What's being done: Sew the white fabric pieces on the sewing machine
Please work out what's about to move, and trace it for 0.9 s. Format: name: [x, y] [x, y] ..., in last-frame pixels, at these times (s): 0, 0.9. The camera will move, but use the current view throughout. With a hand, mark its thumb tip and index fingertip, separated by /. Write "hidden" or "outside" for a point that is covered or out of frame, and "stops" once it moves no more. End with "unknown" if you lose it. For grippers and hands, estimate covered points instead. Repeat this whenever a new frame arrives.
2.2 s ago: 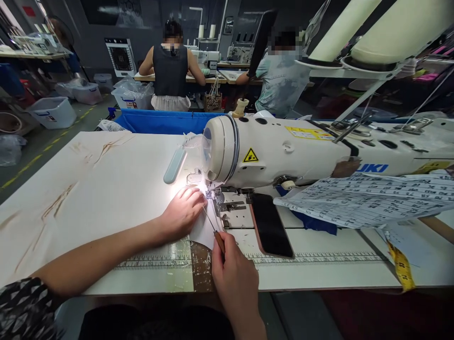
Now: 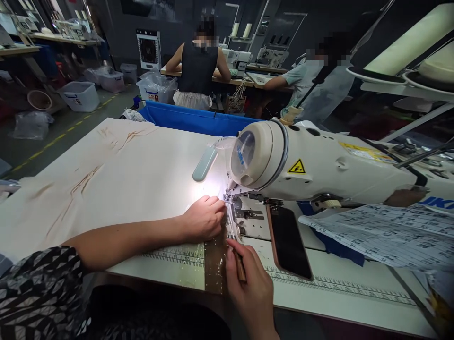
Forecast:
right hand: [233, 252]/[227, 241] [227, 233]/[224, 222]

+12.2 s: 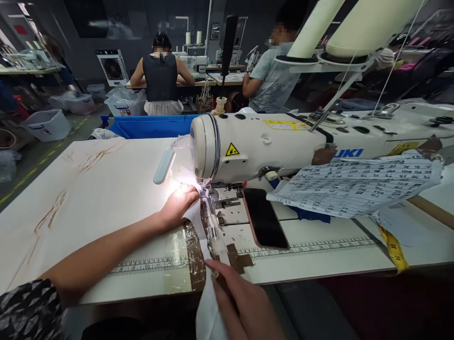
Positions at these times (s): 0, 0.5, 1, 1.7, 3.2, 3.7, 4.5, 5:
wooden-handled awl: [217, 271] [217, 228] [214, 224] [215, 222] hidden hidden [234, 255] [229, 247]
white fabric piece: [206, 264] [210, 242] [207, 240] [208, 240] [227, 261] [222, 255] [217, 258] [212, 252]
left hand: [200, 203]/[198, 205] [204, 203]/[202, 206] [201, 202]/[200, 204] [202, 200]/[198, 204] [197, 218]/[208, 211] [192, 212]/[206, 205] [197, 209]/[204, 208] [195, 206]/[203, 205]
right hand: [220, 282]/[204, 263] [221, 230]/[215, 218] [219, 226]/[213, 216] [219, 226]/[213, 215] unknown

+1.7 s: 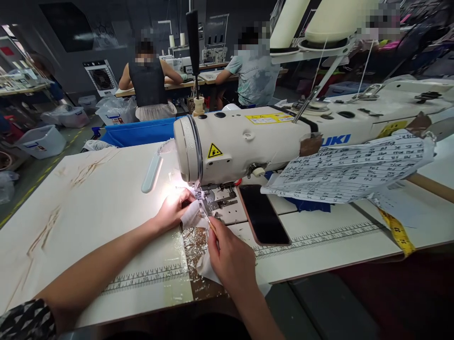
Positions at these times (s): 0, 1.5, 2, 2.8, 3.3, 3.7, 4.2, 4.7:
wooden-handled awl: [211, 225] hidden hidden [233, 257] [227, 249] [222, 240] [220, 235] [220, 234]
white fabric piece: [206, 244] [227, 263] [222, 258] [217, 262] [211, 256] [209, 253] [206, 250] [203, 246]
left hand: [197, 203]/[193, 207] [193, 222]/[204, 213] [188, 216]/[202, 208] [192, 212]/[200, 211] [191, 210]/[198, 208] stops

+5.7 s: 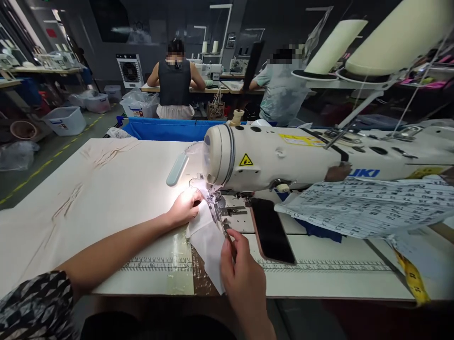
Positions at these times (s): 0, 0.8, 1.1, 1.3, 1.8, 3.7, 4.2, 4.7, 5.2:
wooden-handled awl: [227, 236] [222, 228] [221, 226] [220, 226] [221, 226] [235, 276] [234, 269] [233, 258] [226, 251]
white fabric piece: [209, 242] [206, 234] [206, 233] [205, 233] [206, 232] [212, 262] [213, 263] [215, 258] [214, 251]
right hand: [228, 241]/[226, 232] [227, 230]/[220, 224] [226, 230]/[219, 222] [225, 229]/[218, 221] [225, 230]/[219, 222] [235, 284]/[230, 273] [239, 279]/[233, 266] [239, 265]/[231, 255] [231, 258]/[224, 248]

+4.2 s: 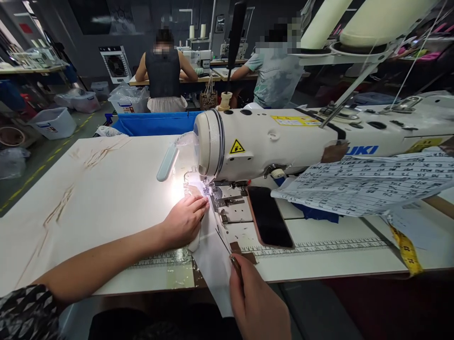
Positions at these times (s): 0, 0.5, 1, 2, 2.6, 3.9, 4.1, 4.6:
wooden-handled awl: [233, 260] [231, 249] [224, 242] [218, 232] [243, 239] [239, 234] [217, 238] [212, 238]
white fabric piece: [212, 255] [213, 250] [212, 244] [203, 222] [210, 221] [205, 208] [202, 202] [201, 200]
left hand: [200, 218]/[211, 206] [206, 220]/[211, 205] [207, 226]/[212, 209] [199, 205]/[204, 203] [204, 223]/[210, 210] [206, 217]/[207, 208] [204, 215]/[203, 213] [204, 214]/[203, 213]
right hand: [238, 269]/[232, 256] [238, 255]/[229, 245] [230, 248]/[222, 240] [220, 232]/[215, 230] [237, 241]/[234, 238] [233, 240]/[235, 227] [214, 236]/[209, 227] [207, 226]/[204, 218]

